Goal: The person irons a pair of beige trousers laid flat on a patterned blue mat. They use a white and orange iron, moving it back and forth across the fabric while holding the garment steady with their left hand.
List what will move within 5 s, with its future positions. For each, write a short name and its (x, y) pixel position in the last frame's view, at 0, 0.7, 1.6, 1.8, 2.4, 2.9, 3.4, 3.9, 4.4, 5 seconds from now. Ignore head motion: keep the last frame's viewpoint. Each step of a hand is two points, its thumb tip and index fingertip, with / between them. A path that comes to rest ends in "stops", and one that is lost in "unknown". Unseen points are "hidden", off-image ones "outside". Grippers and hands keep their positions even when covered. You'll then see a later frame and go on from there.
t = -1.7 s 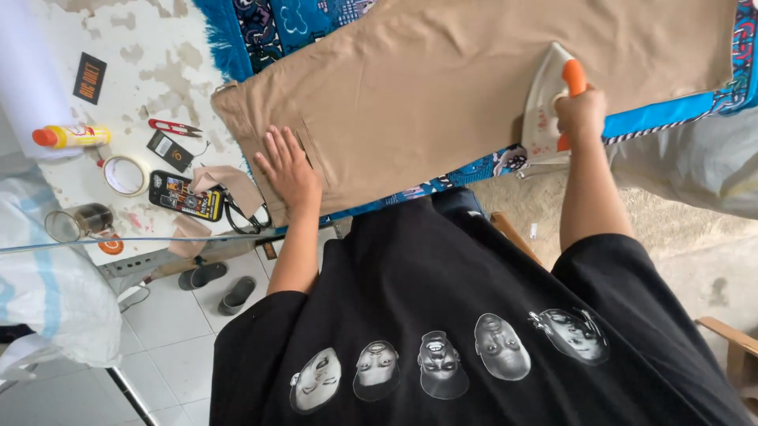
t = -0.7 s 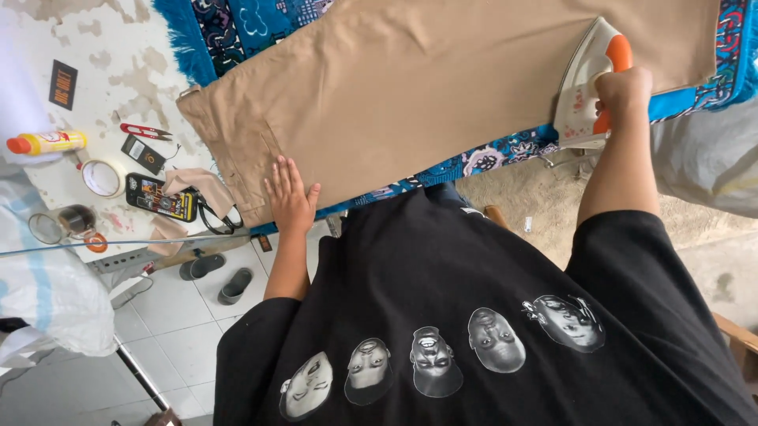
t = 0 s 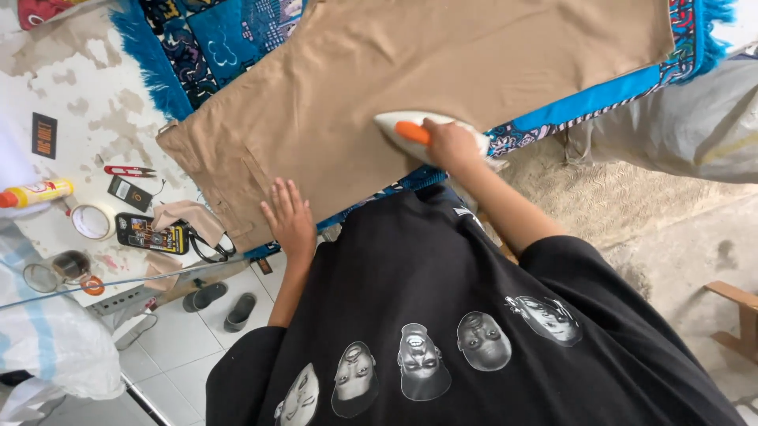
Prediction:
white and orange iron: (429, 136) (520, 104) (556, 78) (627, 40) (564, 62) (436, 80) (431, 93) (405, 10) (431, 140) (391, 75)
left hand: (311, 201)/(290, 180) (353, 217)/(355, 190) (334, 223)/(330, 199) (335, 225)/(326, 200) (333, 221)/(325, 199) (303, 194)/(276, 177) (303, 197)/(276, 179) stops
right hand: (433, 137)/(430, 129) (535, 110)/(519, 110) (575, 80)/(553, 81) (651, 37)/(635, 35) (578, 62)/(572, 54) (442, 74)/(434, 68) (443, 93)/(437, 82) (426, 0)/outside (438, 137)/(437, 133) (396, 75)/(398, 58)

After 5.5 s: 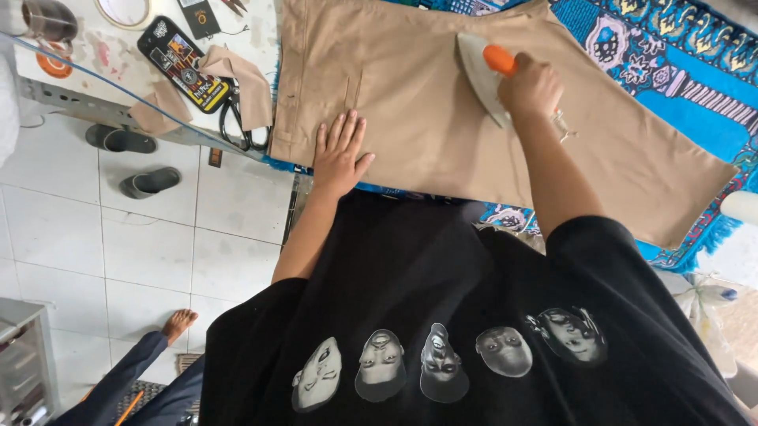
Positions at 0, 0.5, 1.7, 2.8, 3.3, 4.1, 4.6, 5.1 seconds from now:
white and orange iron: (491, 76) (447, 112) (551, 128) (372, 70) (361, 125) (348, 140) (352, 86) (339, 104)
left hand: (375, 154)/(364, 118) (364, 54)/(367, 21) (357, 52)/(362, 20) (310, 129)/(290, 96) (311, 136)/(286, 100) (289, 138)/(275, 113) (317, 20)/outside (325, 26)/outside
right hand: (511, 85)/(513, 76) (460, 120)/(465, 112) (565, 138)/(575, 128) (383, 74)/(382, 61) (361, 138)/(374, 126) (343, 141)/(351, 144) (355, 78)/(358, 93) (328, 107)/(339, 114)

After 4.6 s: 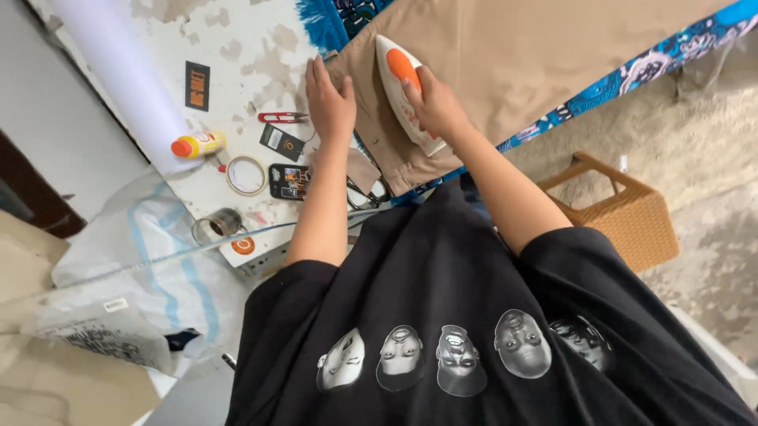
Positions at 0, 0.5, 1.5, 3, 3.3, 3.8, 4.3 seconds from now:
white and orange iron: (407, 92) (408, 115) (423, 141) (427, 159) (414, 104) (430, 164) (401, 102)
left hand: (345, 76)/(318, 56) (351, 77)/(336, 60) (338, 75)/(327, 60) (336, 70)/(325, 67) stops
right hand: (406, 84)/(415, 93) (403, 124)/(412, 123) (410, 148)/(423, 153) (411, 162)/(424, 169) (397, 109)/(413, 122) (418, 176)/(433, 181) (391, 106)/(408, 120)

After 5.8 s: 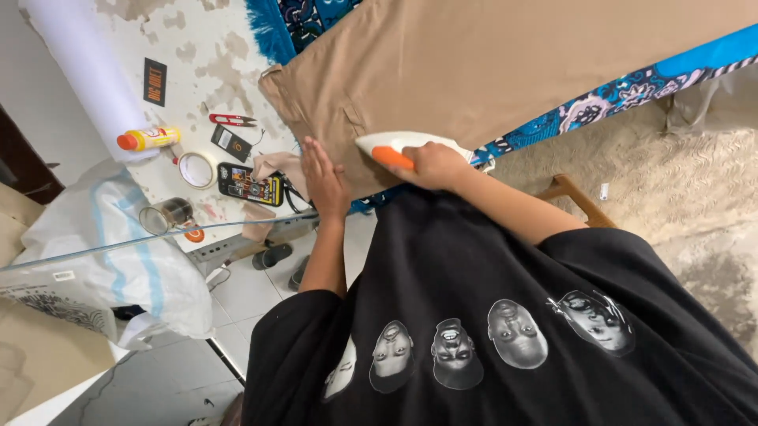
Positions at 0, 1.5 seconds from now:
white and orange iron: (409, 155) outside
left hand: (343, 161)/(318, 138) (387, 164)/(356, 174)
right hand: (396, 167)/(411, 160) outside

